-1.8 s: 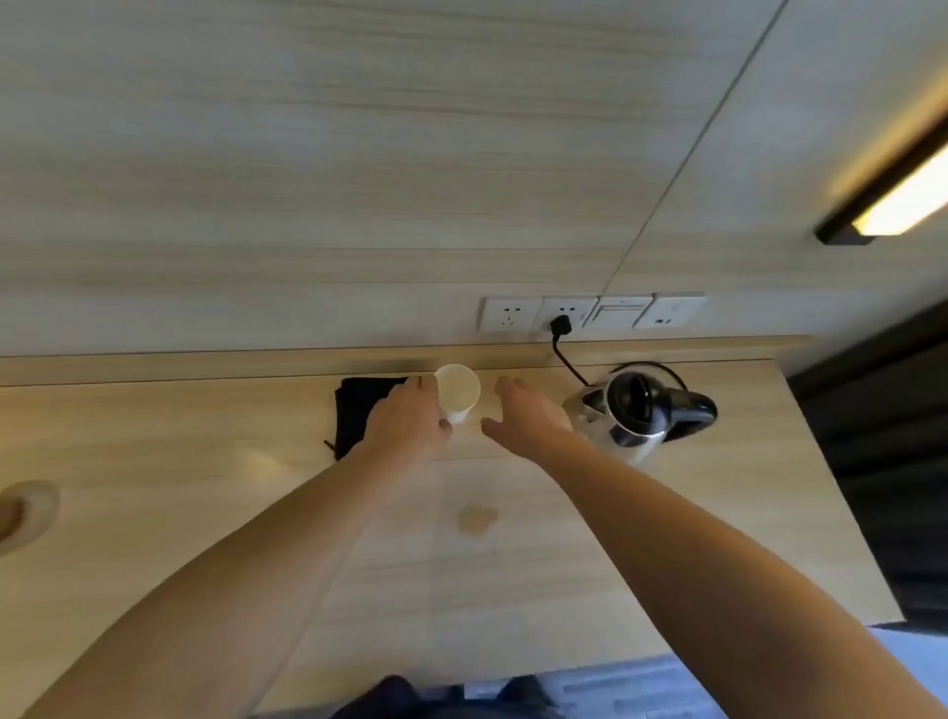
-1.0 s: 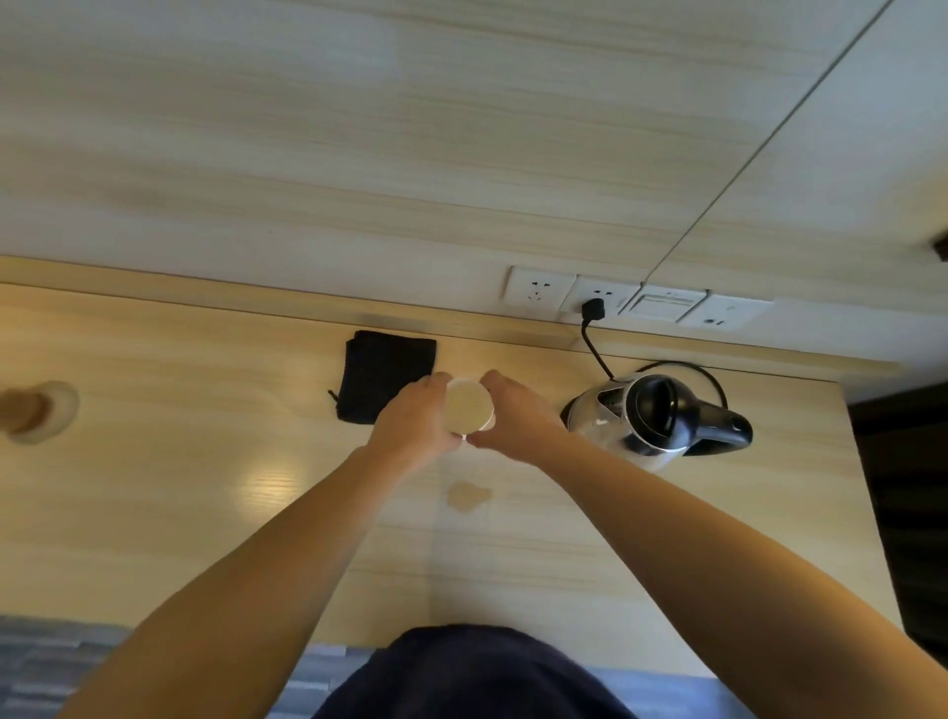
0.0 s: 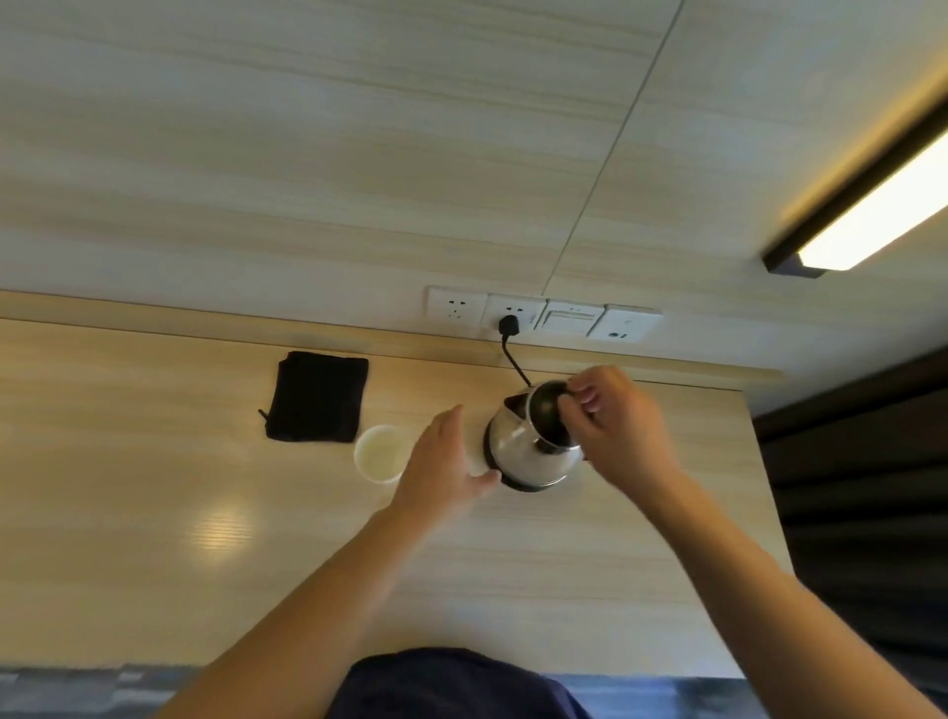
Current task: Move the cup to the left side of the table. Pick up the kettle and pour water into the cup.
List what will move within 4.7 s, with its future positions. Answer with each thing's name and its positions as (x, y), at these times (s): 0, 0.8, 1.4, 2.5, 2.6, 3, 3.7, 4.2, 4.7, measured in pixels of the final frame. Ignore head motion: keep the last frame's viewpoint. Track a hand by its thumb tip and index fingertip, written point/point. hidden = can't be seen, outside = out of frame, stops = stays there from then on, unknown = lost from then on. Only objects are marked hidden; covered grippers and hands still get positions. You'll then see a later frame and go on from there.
steel electric kettle: (539, 434) (541, 433) (497, 449) (482, 449) stops
left hand: (499, 472)/(466, 405) (547, 472)/(512, 432) (513, 486)/(473, 455) (494, 485)/(460, 468) (494, 486)/(461, 469) (496, 487)/(464, 468) (496, 486)/(461, 463) (494, 487)/(463, 468) (492, 487)/(466, 473)
right hand: (561, 397)/(566, 389) (567, 393)/(582, 430) (478, 398)/(518, 424) (430, 392)/(473, 403) (428, 392)/(473, 403) (428, 394)/(471, 404) (422, 398)/(464, 406) (418, 399)/(458, 409) (413, 399)/(454, 409)

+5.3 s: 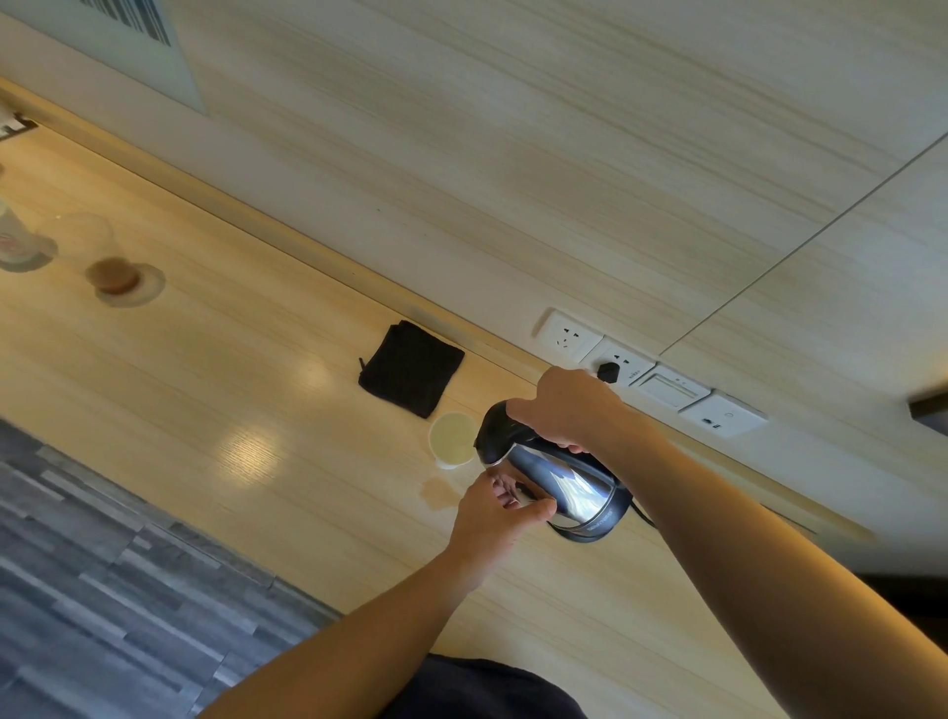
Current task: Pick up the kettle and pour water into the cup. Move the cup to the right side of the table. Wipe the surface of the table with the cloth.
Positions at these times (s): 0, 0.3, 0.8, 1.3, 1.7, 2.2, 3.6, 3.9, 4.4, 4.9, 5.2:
white paper cup: (453, 440) (453, 440) (453, 440) (453, 440) (453, 440) (453, 441) (497, 370) stops
steel electric kettle: (555, 473) (550, 457) (608, 480) (617, 488) stops
left hand: (550, 507)/(527, 486) (558, 499)/(528, 450) (610, 523)/(580, 456) (623, 539)/(597, 473) (561, 517)/(535, 454) (448, 473)/(446, 405) (485, 391)/(493, 351) (482, 391)/(490, 349) (335, 377)/(326, 346) (303, 423)/(307, 378) (306, 420)/(308, 373)
right hand: (511, 398)/(544, 421) (565, 412)/(589, 454) (673, 472)/(662, 507) (694, 480)/(683, 515) (694, 469)/(704, 455) (466, 476)/(498, 425) (492, 390)/(512, 361) (496, 395)/(513, 360) (423, 378)/(429, 354) (369, 366)/(397, 336) (366, 368)/(396, 337)

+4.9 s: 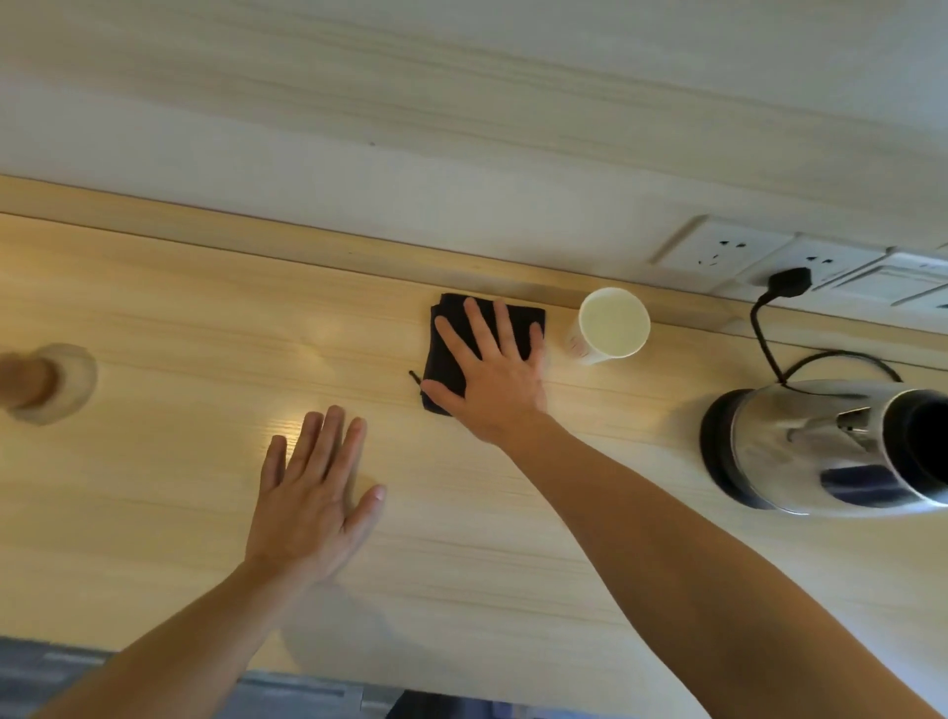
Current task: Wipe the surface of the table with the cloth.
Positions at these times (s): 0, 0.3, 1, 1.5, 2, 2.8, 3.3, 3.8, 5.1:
black folded cloth: (483, 353) (483, 358) (453, 591) (449, 652) (573, 600) (570, 412) (569, 502) (562, 609) (639, 432)
left hand: (373, 482)/(350, 420) (376, 479)/(350, 417) (376, 483)/(351, 415) (401, 503)/(386, 436) (468, 490)/(451, 428) (472, 491)/(453, 426) (469, 490)/(450, 425) (465, 487)/(451, 426) (538, 560)/(524, 496)
right hand: (428, 381)/(445, 319) (427, 385)/(445, 322) (390, 640)/(414, 551) (412, 688)/(418, 615) (615, 573)/(556, 545) (523, 437)/(537, 378) (519, 530)/(537, 462) (517, 650)/(529, 580) (595, 431)/(618, 375)

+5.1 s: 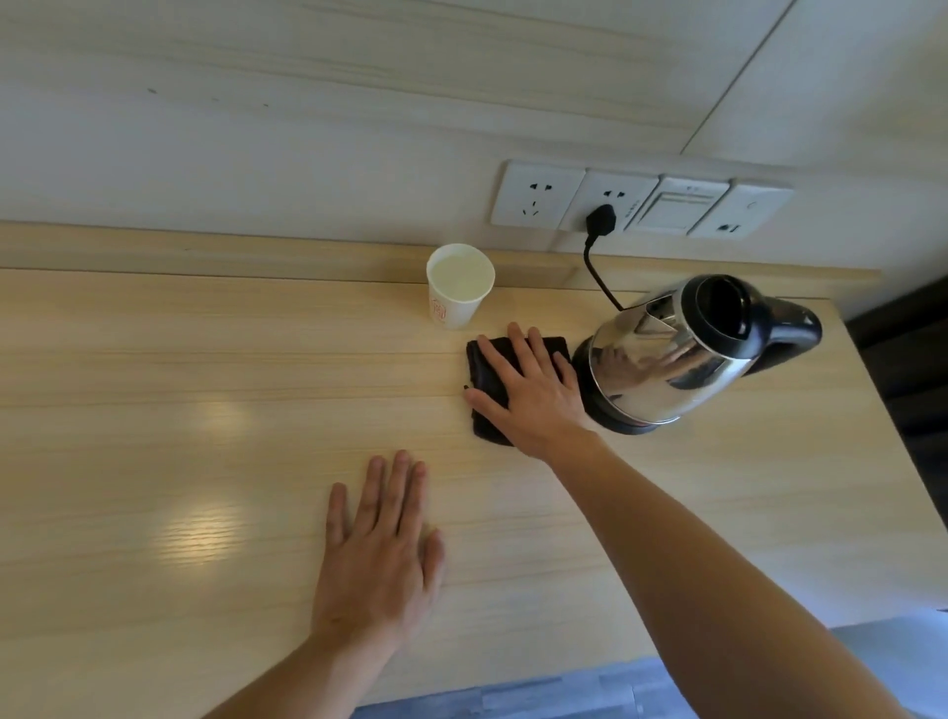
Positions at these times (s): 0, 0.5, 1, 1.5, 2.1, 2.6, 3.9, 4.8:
black folded cloth: (517, 387) (534, 445) (563, 561) (587, 666) (669, 501) (628, 469) (709, 684) (705, 474)
left hand: (435, 531)/(413, 471) (436, 524)/(412, 463) (435, 525)/(413, 459) (444, 523)/(425, 457) (520, 542)/(504, 477) (520, 541)/(501, 478) (574, 558)/(556, 491) (576, 558)/(554, 491)
right hand: (469, 387)/(485, 334) (480, 458)/(497, 393) (513, 578)/(523, 506) (573, 662)/(549, 608) (663, 473)/(638, 453) (587, 478)/(597, 426) (706, 655)/(681, 653) (670, 481)/(681, 427)

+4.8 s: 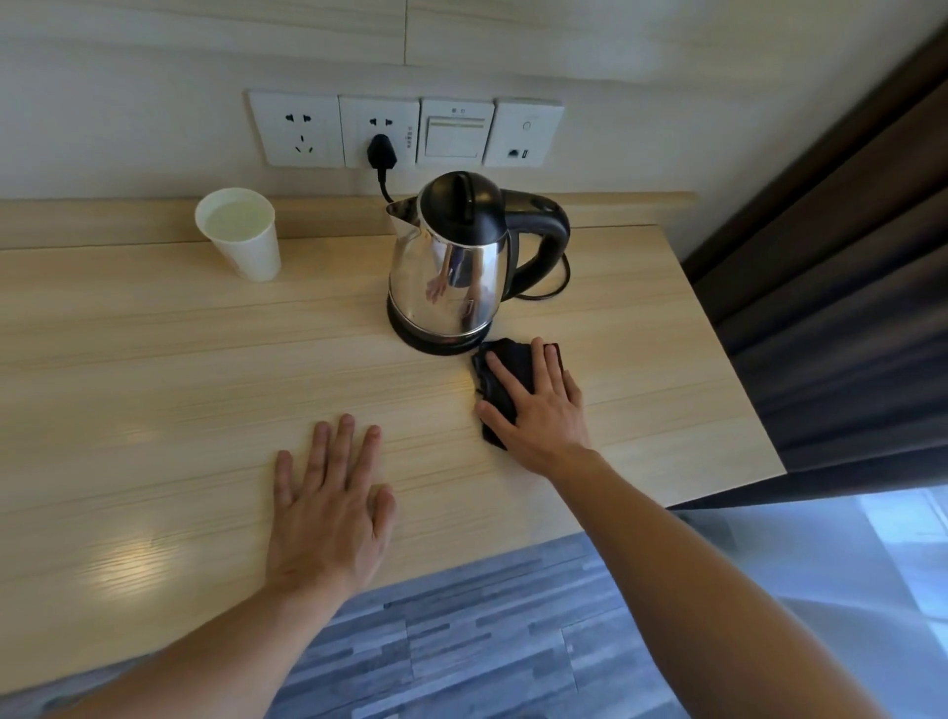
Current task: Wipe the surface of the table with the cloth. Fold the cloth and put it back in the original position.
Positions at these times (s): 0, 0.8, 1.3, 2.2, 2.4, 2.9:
black folded cloth: (517, 388) (510, 576) outside (35, 336) (82, 287) (135, 281)
left hand: (382, 482)/(364, 424) (387, 490)/(368, 436) outside outside (15, 247)/(41, 260) (79, 249)/(89, 255)
right hand: (482, 399)/(495, 349) (501, 553)/(491, 539) unknown

